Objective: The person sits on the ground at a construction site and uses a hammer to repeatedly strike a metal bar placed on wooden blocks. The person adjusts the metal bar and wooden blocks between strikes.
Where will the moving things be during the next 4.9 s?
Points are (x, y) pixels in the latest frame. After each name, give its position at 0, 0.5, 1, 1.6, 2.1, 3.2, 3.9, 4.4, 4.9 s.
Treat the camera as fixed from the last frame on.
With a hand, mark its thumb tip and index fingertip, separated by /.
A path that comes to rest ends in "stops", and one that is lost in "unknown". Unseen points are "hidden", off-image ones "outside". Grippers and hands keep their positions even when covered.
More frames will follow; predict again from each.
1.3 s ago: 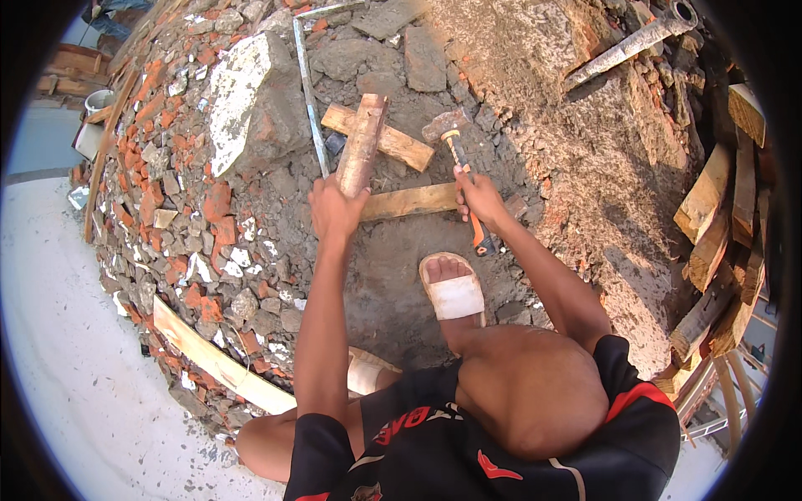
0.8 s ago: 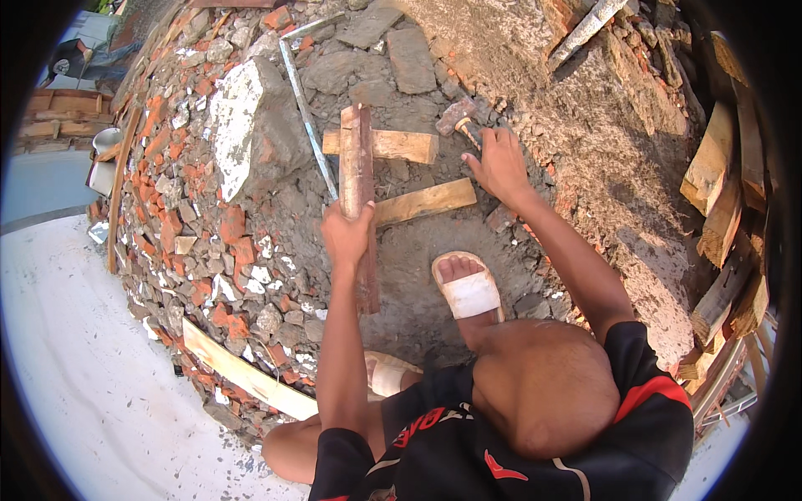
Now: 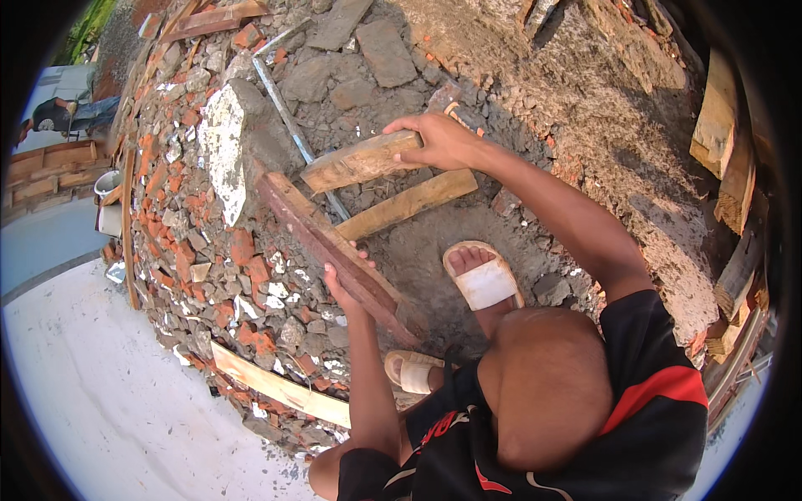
sledgehammer with orange and black handle: (465, 123) (465, 123) (465, 123) (463, 139) (388, 107) (418, 166) (392, 66) (386, 62) (349, 61)
long reddish-brown wooden beam: (338, 257) (335, 241) (373, 195) (379, 190) (381, 192) (382, 186) (372, 151) stops
short light wooden block: (363, 160) (369, 168) (380, 177) stops
left hand: (326, 260)/(340, 239) (339, 247)/(342, 238) (387, 198)/(356, 200) (396, 190)/(357, 187) (400, 189)/(361, 185) (402, 183)/(368, 181) (389, 141)/(356, 144) stops
right hand: (397, 157)/(392, 129) (396, 161)/(392, 144) (435, 160)/(436, 146) (457, 131)/(461, 145) (412, 119)/(427, 128) (428, 168)/(445, 184) (415, 78)/(412, 91) (400, 75)/(419, 87) (362, 73)/(388, 77)

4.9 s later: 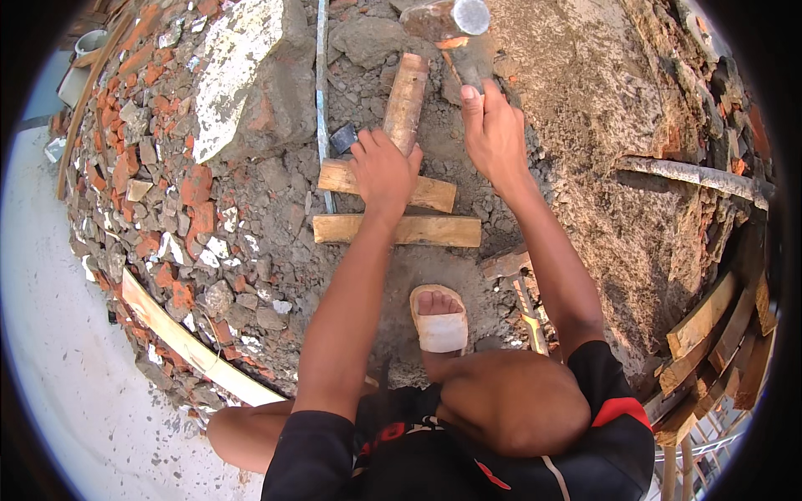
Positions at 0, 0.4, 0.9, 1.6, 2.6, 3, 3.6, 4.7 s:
sledgehammer with orange and black handle: (466, 69) (463, 80) (489, 60) (488, 91) (485, 165) stops
long reddish-brown wooden beam: (395, 148) (396, 147) (396, 146) (401, 145) (397, 146) (352, 147) (395, 47) hidden
left hand: (415, 151)/(381, 139) (416, 149)/(381, 136) (416, 149)/(380, 138) (421, 147)/(387, 136) (416, 143)/(377, 129) (348, 139)/(351, 128) (293, 328)/(355, 108) (416, 212)/(400, 187)
right hand: (461, 85)/(472, 99) (464, 92)/(466, 112) (479, 66)/(482, 90) (462, 96)/(468, 114) (500, 154)/(514, 144) (422, 221)/(429, 198) (420, 312)/(431, 217) (464, 237)/(476, 202)

